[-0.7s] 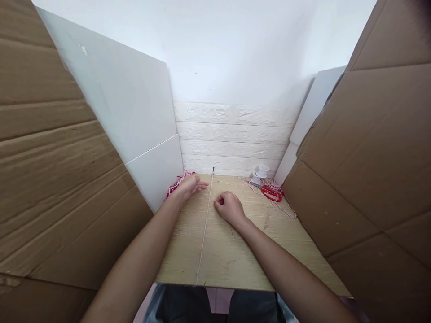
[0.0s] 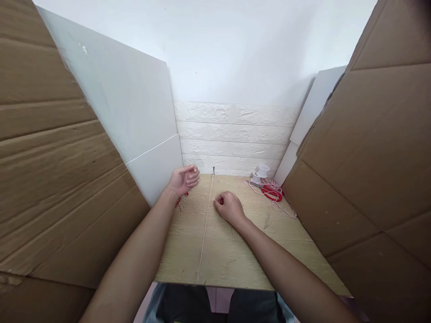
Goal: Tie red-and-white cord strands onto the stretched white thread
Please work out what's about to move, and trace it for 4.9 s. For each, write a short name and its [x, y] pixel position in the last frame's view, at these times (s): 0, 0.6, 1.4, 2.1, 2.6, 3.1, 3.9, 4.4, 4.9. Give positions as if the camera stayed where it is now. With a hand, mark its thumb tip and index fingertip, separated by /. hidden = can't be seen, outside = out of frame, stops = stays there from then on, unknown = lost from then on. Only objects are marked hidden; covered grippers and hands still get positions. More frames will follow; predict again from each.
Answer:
left hand: [195, 168]/[194, 175] [210, 201]/[210, 197] [202, 180]/[201, 182] unknown

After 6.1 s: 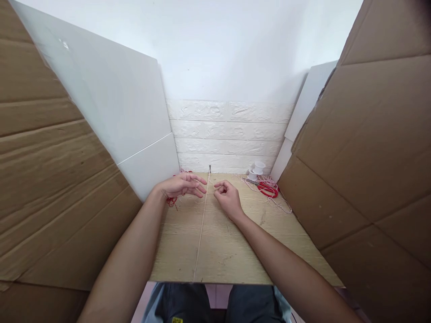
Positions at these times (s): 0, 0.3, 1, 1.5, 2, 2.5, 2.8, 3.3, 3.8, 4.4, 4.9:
thin pale pink cord strand: [207, 193] [207, 193] [207, 193] [206, 193] [207, 193] [207, 192] [208, 191] [207, 190] [208, 186] [208, 182] [208, 182]
left hand: [200, 187]/[206, 185] [201, 189]/[205, 184] [196, 196]/[196, 195] [198, 196]/[199, 196] [201, 194]/[202, 195] [195, 189]/[194, 191] [200, 188]/[204, 188] [202, 189]/[205, 190] [199, 185]/[198, 188] [202, 180]/[203, 184] [207, 182]/[207, 184]
right hand: [217, 192]/[215, 187] [216, 193]/[215, 187] [216, 194]/[213, 189] [216, 199]/[212, 193] [213, 197]/[212, 199] [218, 196]/[217, 198] [215, 193]/[215, 193] [213, 191]/[211, 193] [217, 189]/[216, 191] [215, 184]/[214, 188] [211, 182]/[212, 186]

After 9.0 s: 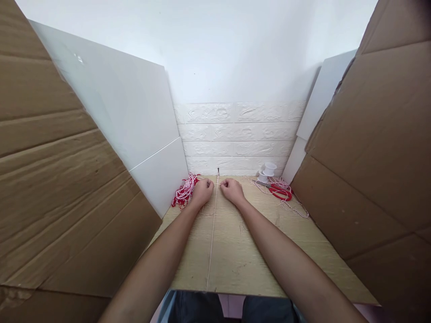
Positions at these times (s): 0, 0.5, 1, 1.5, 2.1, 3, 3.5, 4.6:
thin pale pink cord strand: [218, 185] [217, 184] [218, 184] [219, 183] [220, 185] [223, 190] [221, 192] [226, 189]
left hand: [212, 184]/[213, 187] [211, 184]/[212, 188] [212, 184]/[213, 188] [212, 185]/[212, 189] [214, 181]/[210, 190] [223, 181]/[222, 191] [224, 179]/[222, 190] [212, 185]/[212, 193]
right hand: [222, 186]/[222, 188] [224, 186]/[223, 188] [224, 186]/[223, 188] [234, 182]/[230, 183] [231, 187]/[230, 192] [228, 188]/[220, 187] [222, 190]/[218, 191] [244, 186]/[237, 191]

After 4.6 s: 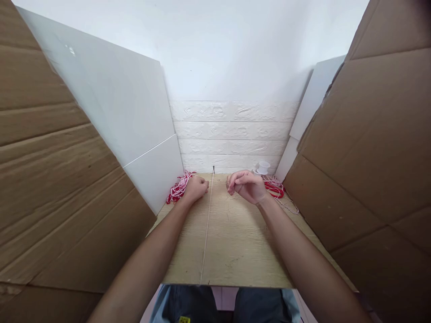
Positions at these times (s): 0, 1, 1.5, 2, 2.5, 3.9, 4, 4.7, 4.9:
thin pale pink cord strand: [221, 187] [222, 201] [220, 192] [222, 196] [224, 196] [221, 194] [221, 194] stops
left hand: [207, 183]/[207, 191] [207, 188]/[209, 188] [206, 184]/[207, 182] [215, 186]/[215, 186] [219, 188]/[219, 189] [219, 186]/[220, 190] [220, 188]/[221, 192] [215, 188]/[215, 193] [214, 189]/[214, 194]
right hand: [238, 184]/[231, 188] [232, 219]/[233, 227] [235, 204]/[229, 202] [235, 207]/[231, 207] [237, 204]/[232, 202] [235, 184]/[235, 183] [231, 182]/[231, 180] [222, 190]/[222, 194] [221, 190]/[221, 190]

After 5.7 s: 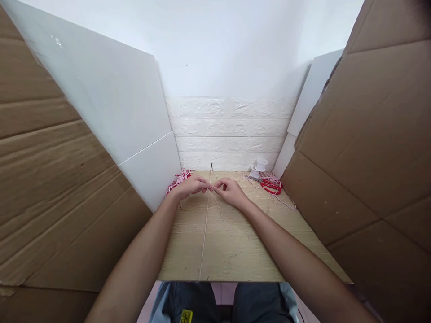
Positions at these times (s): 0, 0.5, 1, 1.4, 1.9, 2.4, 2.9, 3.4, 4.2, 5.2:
left hand: [212, 187]/[212, 191] [210, 186]/[209, 189] [208, 183]/[205, 187] [208, 183]/[203, 188] [207, 185]/[202, 188] [205, 190]/[208, 189] [208, 193]/[208, 193] [205, 180]/[202, 185] [203, 172]/[200, 174] [193, 166]/[192, 167]
right hand: [213, 189]/[214, 190] [217, 190]/[217, 192] [220, 194]/[222, 196] [221, 194]/[222, 195] [218, 202]/[217, 203] [217, 198]/[216, 200] stops

